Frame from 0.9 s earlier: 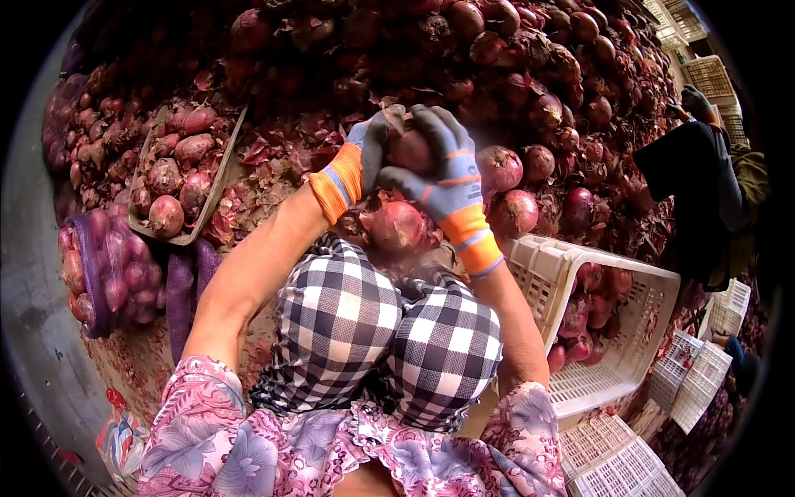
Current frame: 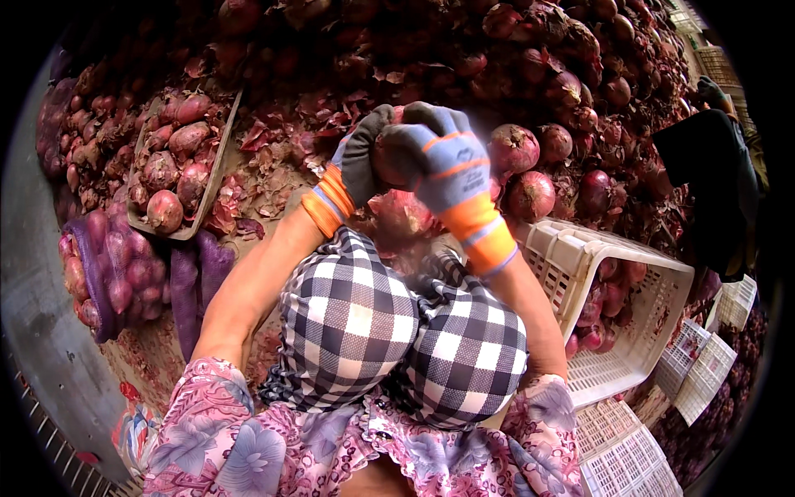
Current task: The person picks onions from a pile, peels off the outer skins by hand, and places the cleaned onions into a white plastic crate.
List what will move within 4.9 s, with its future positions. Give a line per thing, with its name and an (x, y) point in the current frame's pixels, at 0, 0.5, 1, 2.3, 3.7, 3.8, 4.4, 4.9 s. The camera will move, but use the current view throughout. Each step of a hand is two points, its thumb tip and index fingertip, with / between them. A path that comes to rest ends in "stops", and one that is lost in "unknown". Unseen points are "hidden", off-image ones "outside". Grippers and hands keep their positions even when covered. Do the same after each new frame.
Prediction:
large red onion: (397, 154) (391, 133) (376, 133) (476, 148) (440, 165) (410, 148) (632, 309) hidden
left hand: (373, 118)/(401, 115) (366, 113)/(392, 108) (337, 108)/(387, 108) (415, 126)/(426, 124) (420, 114)/(438, 107) (397, 110)/(415, 107) (360, 103)/(366, 111) (414, 115)/(410, 117)
right hand: (402, 149)/(411, 115) (396, 149)/(415, 111) (428, 166)/(440, 122) (509, 119)/(504, 99) (476, 151)/(475, 98) (442, 143)/(448, 92) (647, 322)/(648, 307) (650, 237)/(649, 213)

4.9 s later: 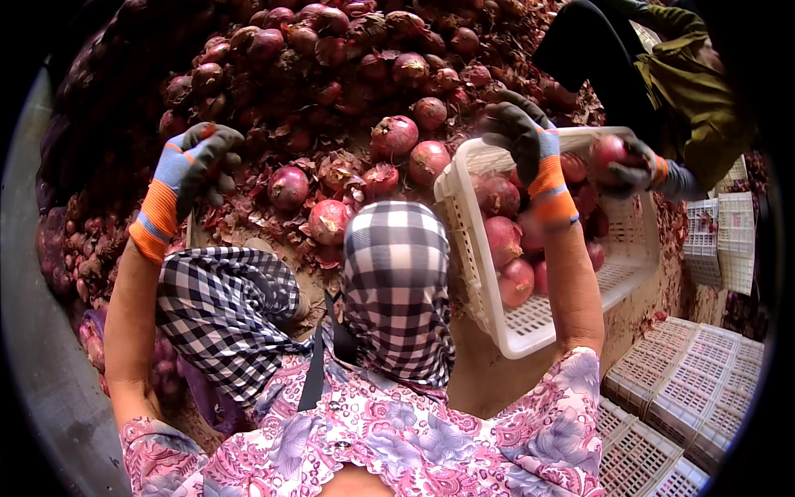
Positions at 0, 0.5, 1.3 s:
red onion with dry skin: (445, 82) (414, 75) (274, 91)
left hand: (233, 133)/(243, 138) (263, 219)/(267, 186) (270, 104)/(252, 82)
right hand: (516, 111)/(506, 96) (417, 82)/(420, 53) (289, 73)/(287, 69)

